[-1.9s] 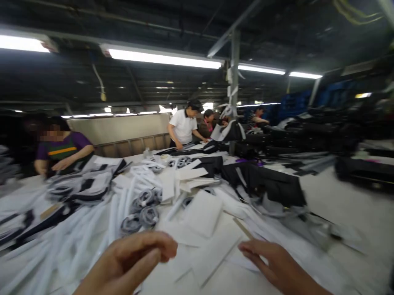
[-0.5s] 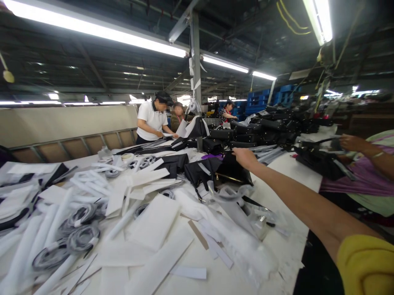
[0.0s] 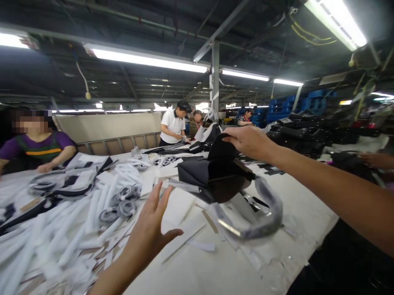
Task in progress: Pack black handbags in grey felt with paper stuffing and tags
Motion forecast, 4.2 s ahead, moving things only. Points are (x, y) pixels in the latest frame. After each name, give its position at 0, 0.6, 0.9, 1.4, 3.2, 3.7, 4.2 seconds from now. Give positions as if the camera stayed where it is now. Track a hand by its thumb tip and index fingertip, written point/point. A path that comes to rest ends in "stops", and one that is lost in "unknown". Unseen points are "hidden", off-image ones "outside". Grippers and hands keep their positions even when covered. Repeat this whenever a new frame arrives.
black handbag: (227, 175) outside outside outside outside outside outside
left hand: (177, 226)/(171, 188) outside outside outside unknown
right hand: (224, 139)/(226, 140) (155, 244)/(158, 245) (178, 267)/(174, 253) outside outside unknown

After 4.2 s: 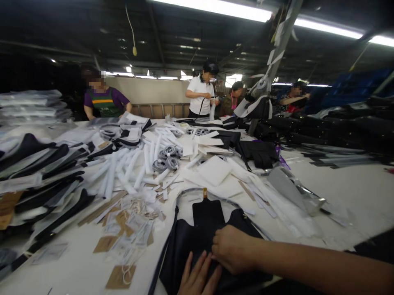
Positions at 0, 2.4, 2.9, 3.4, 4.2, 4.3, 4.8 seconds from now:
black handbag: (209, 250) hidden hidden (220, 251) (220, 263) (219, 262) (216, 255)
thin translucent white sheet: (215, 170) (213, 155) (217, 164) (216, 194) (206, 241) (208, 238) (216, 251)
right hand: (215, 259)/(220, 256) (232, 148)/(232, 148) (227, 169)/(225, 168) (238, 189)/(234, 179) (240, 247)/(211, 236) (235, 238)/(210, 231) (239, 277)/(212, 253)

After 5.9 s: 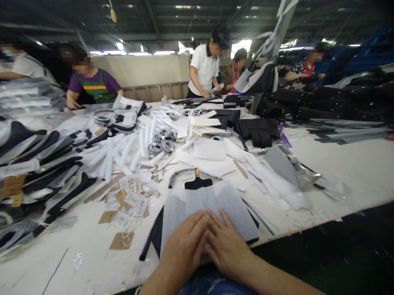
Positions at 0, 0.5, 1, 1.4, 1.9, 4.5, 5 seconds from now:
left hand: (202, 237)/(208, 221) (200, 232)/(200, 212) (200, 232)/(200, 213) (200, 231)/(200, 212) (201, 240)/(204, 220) unknown
right hand: (204, 250)/(195, 223) (215, 231)/(205, 224) (215, 230)/(206, 229) (215, 229)/(207, 225) (219, 227)/(204, 219) unknown

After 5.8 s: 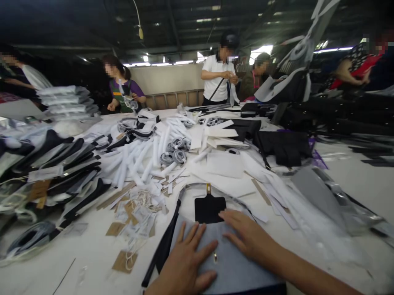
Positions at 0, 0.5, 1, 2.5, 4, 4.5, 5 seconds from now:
thin translucent white sheet: (219, 256) (227, 253) (222, 265) (221, 265) hidden (226, 266) (218, 254)
rectangular white foam pad: (220, 181) (220, 181) (220, 181) (220, 181) (220, 180) (209, 236) (209, 260)
left hand: (210, 277)/(218, 242) (212, 276)/(217, 244) (214, 278)/(214, 245) (210, 281)/(218, 276) unknown
right hand: (225, 232)/(217, 214) (214, 206)/(208, 199) (229, 254)/(212, 252) (214, 262)/(212, 263) (246, 198)/(234, 184) (247, 253)/(230, 228) (237, 280)/(219, 264)

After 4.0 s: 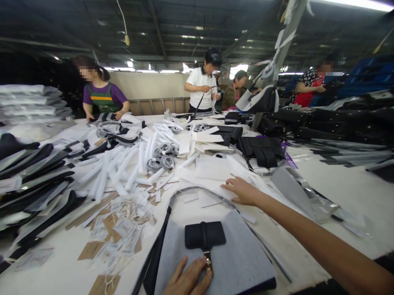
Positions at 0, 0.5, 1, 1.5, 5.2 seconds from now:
black handbag: hidden (207, 265) (206, 258) (208, 257) (208, 252)
thin translucent white sheet: hidden (219, 273) (211, 258) stops
rectangular white foam pad: (209, 184) (202, 240) (202, 268) (203, 272) (212, 263)
right hand: (233, 199)/(222, 187) (238, 252)/(222, 229) (230, 283)/(212, 270) (239, 287)/(211, 277) (211, 147)/(204, 143)

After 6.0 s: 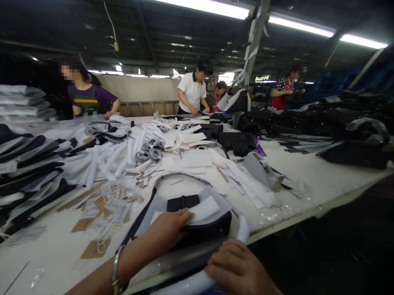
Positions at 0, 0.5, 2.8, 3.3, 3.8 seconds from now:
black handbag: (188, 217) (184, 217) (185, 203) (181, 200) (178, 196)
thin translucent white sheet: (188, 213) (181, 215) hidden hidden (163, 195)
rectangular white foam pad: (188, 215) (184, 216) hidden hidden (163, 200)
long white foam sleeve: (212, 273) hidden (210, 206) (199, 200) (190, 195)
left hand: (179, 233)/(193, 217) (187, 242)/(191, 214) unknown
right hand: (217, 282)/(209, 273) (189, 244)/(184, 239) (220, 210)/(216, 212) (250, 182)/(247, 182) (246, 176)/(245, 174)

